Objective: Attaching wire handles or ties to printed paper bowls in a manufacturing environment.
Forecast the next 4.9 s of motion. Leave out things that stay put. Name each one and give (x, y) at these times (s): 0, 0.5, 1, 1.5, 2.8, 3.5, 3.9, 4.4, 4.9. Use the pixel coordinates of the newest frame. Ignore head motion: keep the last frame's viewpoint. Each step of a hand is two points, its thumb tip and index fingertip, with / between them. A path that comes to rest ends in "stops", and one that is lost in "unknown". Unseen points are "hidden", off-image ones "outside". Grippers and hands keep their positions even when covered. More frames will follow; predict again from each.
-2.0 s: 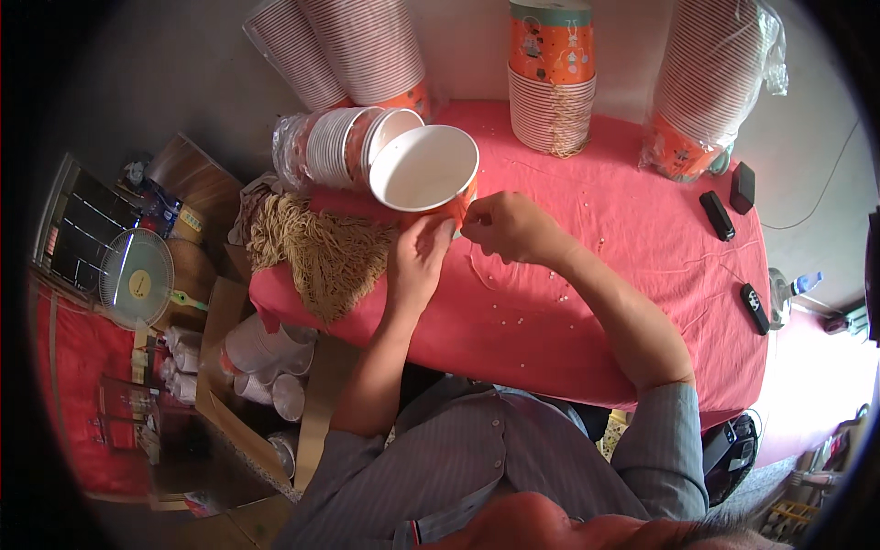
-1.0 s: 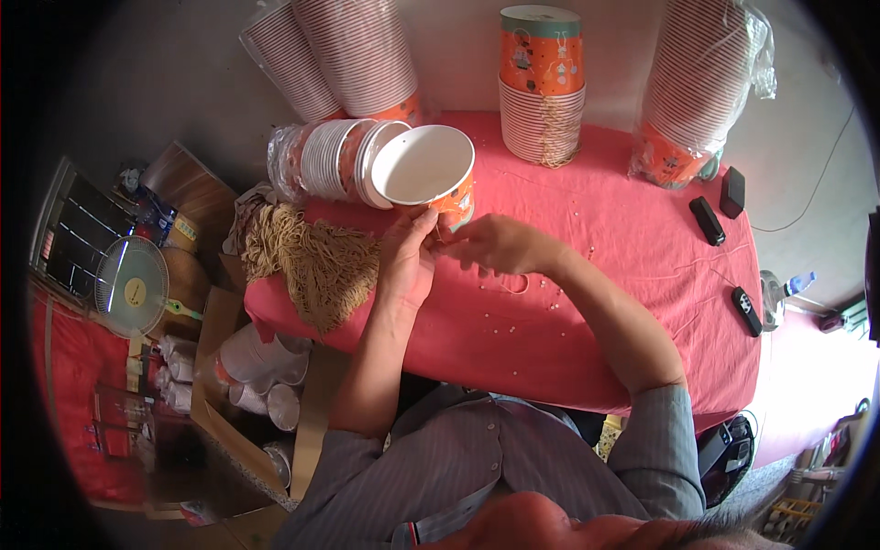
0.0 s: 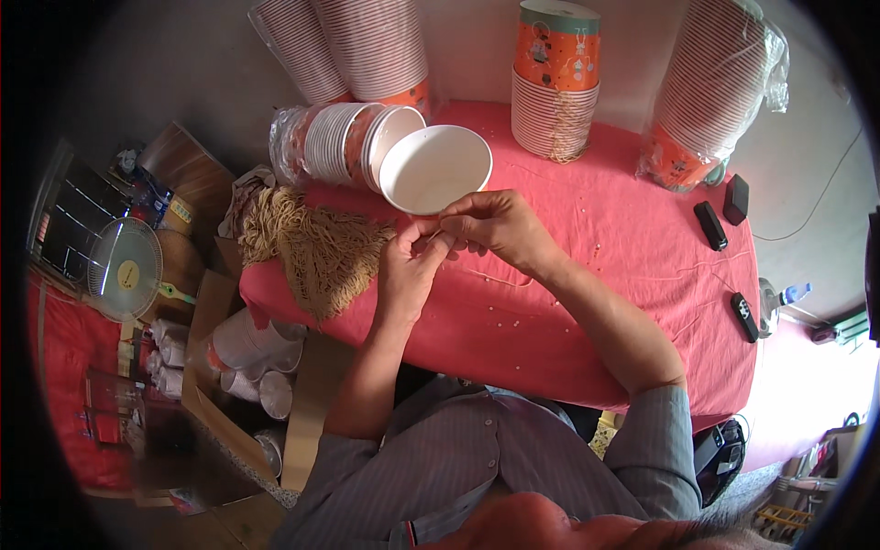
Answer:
orange paper bowl with white interior: (436, 172) (433, 177) (426, 174) (479, 159) stops
tan string handle: (500, 279) (499, 279) (488, 277) (491, 267) (494, 268) (497, 271) (498, 270) (498, 262) (495, 259)
left hand: (449, 231)/(454, 226) (440, 242)/(447, 236) (435, 240)/(434, 229) (451, 218)/(452, 210) (447, 226)/(457, 218) (456, 231)/(471, 225) stops
right hand: (450, 223)/(443, 223) (450, 234)/(445, 227) (451, 223)/(454, 216) (470, 203)/(466, 190) (470, 216)/(467, 213) (476, 220)/(471, 219) (476, 219)/(466, 210) (490, 229)/(483, 219) (507, 239)/(502, 224)

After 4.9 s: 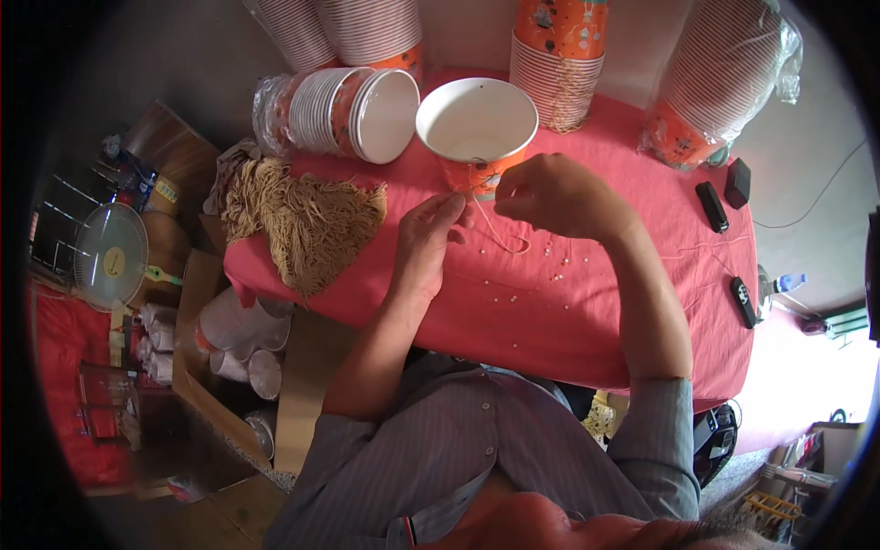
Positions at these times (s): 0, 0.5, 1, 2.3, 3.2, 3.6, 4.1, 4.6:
tan string handle: (492, 231) (470, 199) (468, 187) (484, 235) stops
right hand: (506, 210)/(501, 194) (476, 216)/(474, 222) (471, 212)/(458, 213) (480, 184)/(474, 181) (485, 183)/(474, 175) (485, 187)/(474, 178) (486, 178)/(474, 169) (497, 161)/(486, 165)

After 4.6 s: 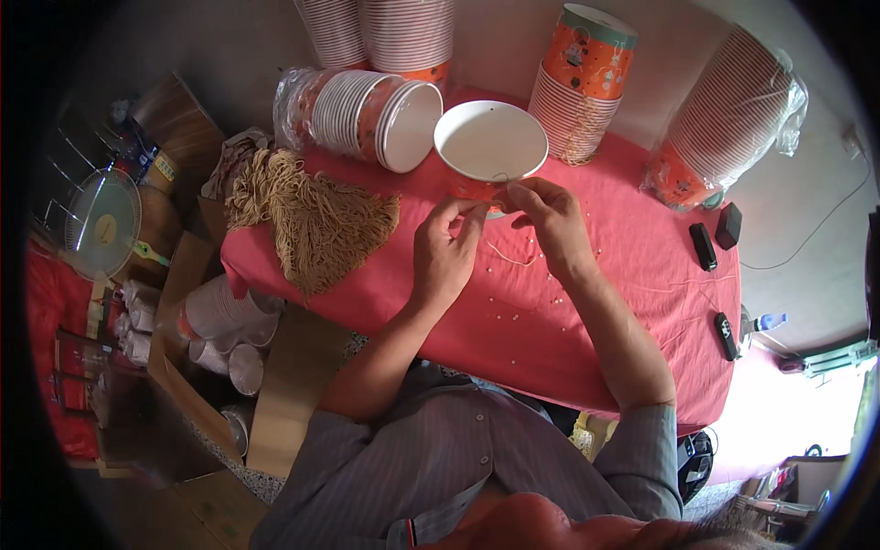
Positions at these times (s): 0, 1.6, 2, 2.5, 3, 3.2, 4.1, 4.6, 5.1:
tan string handle: (498, 252) (494, 253) (490, 249) (493, 248) (495, 249) (494, 251) (497, 248) (500, 240) (465, 265)
right hand: (515, 185)/(503, 188) (502, 215)/(497, 201) (506, 219)/(502, 212) (504, 213)/(503, 204) (506, 210)/(504, 203) (505, 214)/(504, 206) (504, 211)/(499, 198) (505, 209)/(499, 210) (529, 191)/(521, 173)

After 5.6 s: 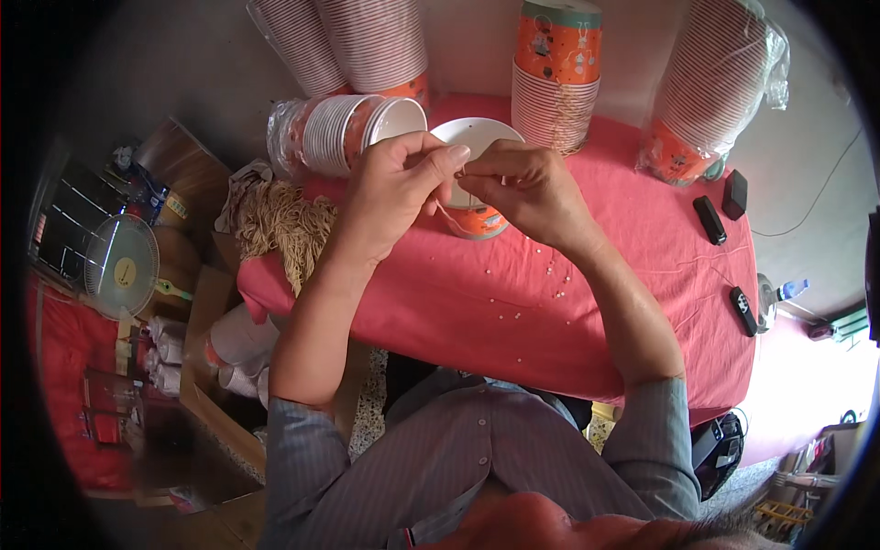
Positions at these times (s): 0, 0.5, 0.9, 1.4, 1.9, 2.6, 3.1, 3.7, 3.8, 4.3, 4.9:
orange paper bowl with white interior: (474, 165) (474, 166) (469, 166) (470, 168) (485, 160) (485, 160) (476, 169) (491, 210) stops
tan string handle: (450, 217) (434, 229) (423, 240) (410, 222) (434, 215) (472, 223) (638, 158) (567, 226) stops
left hand: (463, 153)/(460, 171) (426, 149)/(428, 181) (404, 160)/(418, 178) (381, 156)/(405, 138) (393, 128)/(418, 112) (446, 132)/(455, 120) (437, 206)/(437, 190) (480, 294)/(489, 274) (481, 294)/(490, 275) stops
right hand: (473, 188)/(464, 177) (482, 207)/(476, 201) (492, 200)/(485, 198) (509, 185)/(501, 175) (477, 250)/(452, 244) (497, 227)/(485, 212) (663, 96)/(643, 87) (460, 220)/(462, 219) (459, 222)/(458, 224) (458, 226)/(458, 225) (458, 232)/(460, 231)

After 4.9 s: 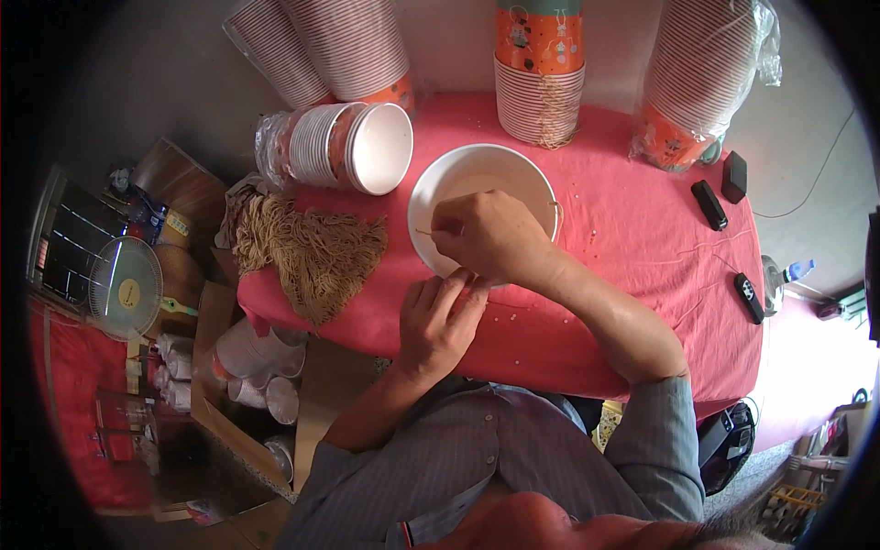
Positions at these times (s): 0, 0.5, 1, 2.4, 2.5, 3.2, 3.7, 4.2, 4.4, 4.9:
orange paper bowl with white interior: (483, 212) (485, 212) (487, 219) (489, 217) (488, 218) (487, 220) (494, 224) stops
tan string handle: (560, 220) (563, 219) (432, 225) (435, 239) (433, 238) (440, 218) (439, 228) (437, 235) stops
left hand: (476, 294)/(486, 275) (477, 294)/(486, 275) (423, 234)/(421, 209) (429, 240)/(432, 252) (435, 246)/(433, 265) (400, 215)/(396, 209) (426, 244)/(427, 261) (428, 251)/(425, 270) stops
right hand: (444, 236)/(448, 234) (449, 232)/(452, 232) (457, 224)/(454, 218) (446, 243)/(447, 240) (447, 242)/(449, 237) (457, 222)/(454, 217) (459, 225)/(457, 227) (458, 231)/(456, 231) (457, 230)/(455, 230) (446, 231)/(446, 232)

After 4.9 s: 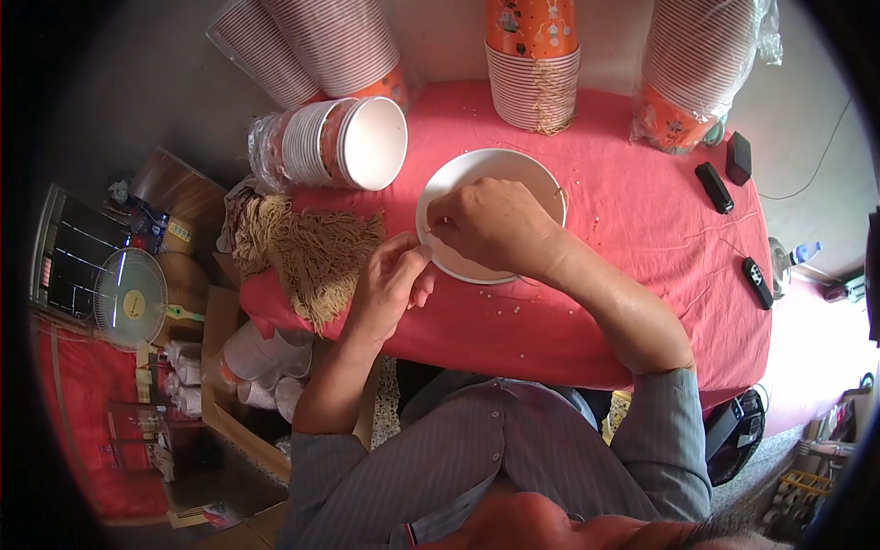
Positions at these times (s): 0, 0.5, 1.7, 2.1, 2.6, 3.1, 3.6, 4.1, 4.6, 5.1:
tan string handle: (432, 231) (425, 224) (405, 226) (429, 219) (432, 219) (437, 218) (421, 251) (428, 200) (434, 191) (470, 188)
left hand: (428, 248)/(424, 268) (416, 245)/(411, 223) (365, 239)/(366, 232) (419, 249)/(410, 218) (406, 257)/(403, 238) (420, 242)/(420, 236) (398, 290)/(402, 292) (407, 209)/(409, 193) (426, 198)/(436, 204) (437, 197)/(440, 197)
right hand: (443, 225)/(443, 226) (437, 225)/(437, 224) (456, 221)/(453, 218) (444, 217)/(445, 215) (448, 215)/(448, 215) (456, 209)/(459, 212) (456, 212)/(459, 213) (423, 227)/(418, 218) (431, 167)/(432, 187) (464, 137)/(458, 140)

